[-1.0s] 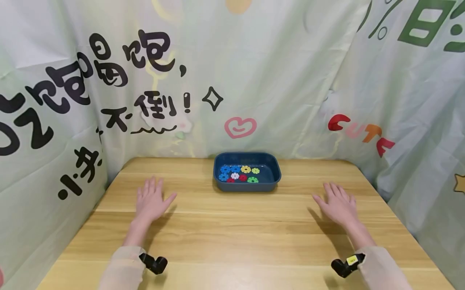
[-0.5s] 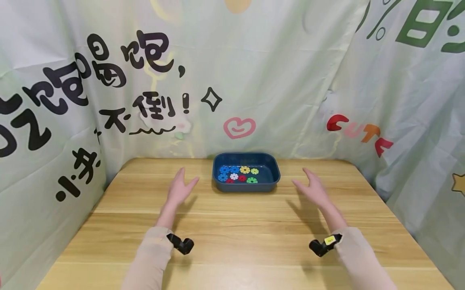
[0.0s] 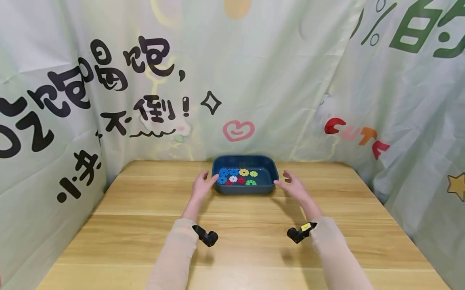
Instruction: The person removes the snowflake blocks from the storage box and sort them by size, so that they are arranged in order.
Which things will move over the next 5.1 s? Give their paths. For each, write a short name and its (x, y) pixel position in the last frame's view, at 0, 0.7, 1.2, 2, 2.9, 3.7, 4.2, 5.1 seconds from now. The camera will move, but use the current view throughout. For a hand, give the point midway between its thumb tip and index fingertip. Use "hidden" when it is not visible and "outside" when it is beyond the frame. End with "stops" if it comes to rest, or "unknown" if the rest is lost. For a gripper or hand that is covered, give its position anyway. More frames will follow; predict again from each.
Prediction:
dark blue storage box: (246, 174) (244, 176) (242, 183) (234, 198) (221, 221) (215, 232) stops
large yellow snowflake block: (244, 172) (243, 174) (241, 180) (233, 194) (223, 214) (219, 224) stops
large blue snowflake block: (233, 172) (233, 174) (230, 180) (222, 194) (210, 214) (205, 223) stops
large blue snowflake block: (223, 172) (222, 174) (219, 180) (210, 194) (197, 214) (191, 223) stops
large green snowflake block: (251, 183) (250, 185) (247, 193) (241, 209) (230, 233) (226, 245) stops
left hand: (216, 173) (219, 178) (215, 185) (204, 202) unknown
right hand: (285, 176) (279, 182) (278, 188) (273, 205) (265, 228) (261, 240) (260, 239) (225, 217)

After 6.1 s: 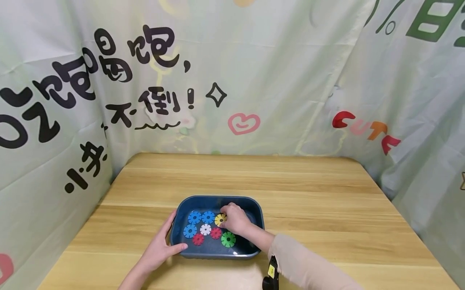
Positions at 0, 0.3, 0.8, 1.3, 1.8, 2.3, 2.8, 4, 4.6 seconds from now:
large yellow snowflake block: (221, 220) (220, 222) (222, 224) (230, 212) (264, 203) (279, 221) (276, 228) stops
right hand: (223, 221) (222, 223) (224, 221) (234, 210) (269, 201) (284, 219) (282, 226) (277, 203) (231, 200)

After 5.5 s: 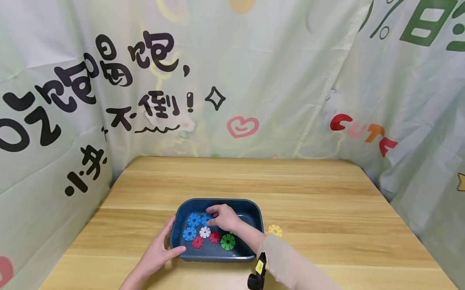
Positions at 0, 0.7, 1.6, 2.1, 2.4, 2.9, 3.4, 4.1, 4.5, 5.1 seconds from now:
large blue snowflake block: (206, 220) (207, 224) (216, 218) (235, 206) (251, 200) (278, 207) (295, 224) (291, 231) stops
right hand: (209, 219) (208, 226) (216, 218) (234, 206) (253, 199) (281, 205) (298, 222) (296, 231) (296, 231) (291, 214)

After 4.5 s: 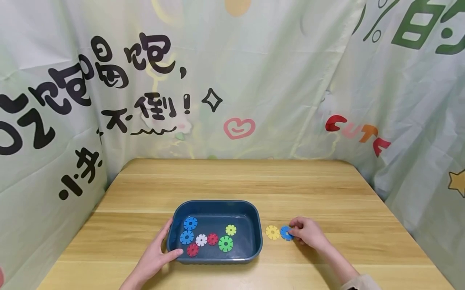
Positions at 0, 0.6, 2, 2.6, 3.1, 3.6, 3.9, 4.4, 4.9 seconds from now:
large blue snowflake block: (190, 223) (190, 223) (190, 223) (189, 224) (188, 225) (187, 226) (188, 226) (190, 226) (198, 213)
right hand: (293, 232) (289, 214) (195, 218) (191, 222) (191, 225) (191, 228) (190, 227) (192, 224) (201, 210)

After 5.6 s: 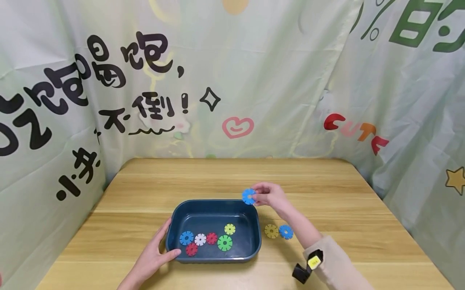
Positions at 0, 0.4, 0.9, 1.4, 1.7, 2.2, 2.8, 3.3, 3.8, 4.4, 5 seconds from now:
large blue snowflake block: (249, 197) (283, 206) (302, 222) (302, 231) stops
right hand: (256, 195) (289, 205) (309, 223) (310, 231) (310, 232) (310, 228) (295, 206) (260, 204) (231, 221) (226, 238) (228, 246)

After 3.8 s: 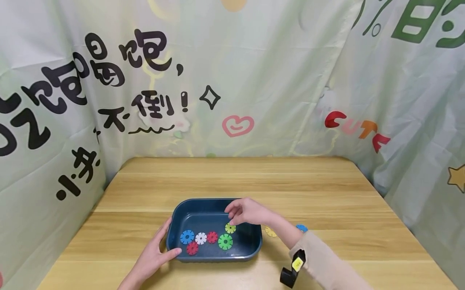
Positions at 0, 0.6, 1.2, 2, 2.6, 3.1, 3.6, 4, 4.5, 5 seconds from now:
large green snowflake block: (225, 242) (225, 242) (225, 242) (226, 235) (242, 215) (269, 209) (302, 216) (314, 223) (318, 230) (317, 231)
right hand: (231, 220) (226, 237) (229, 245) (229, 233) (246, 213) (275, 207) (308, 215) (320, 222) (326, 229) (325, 230)

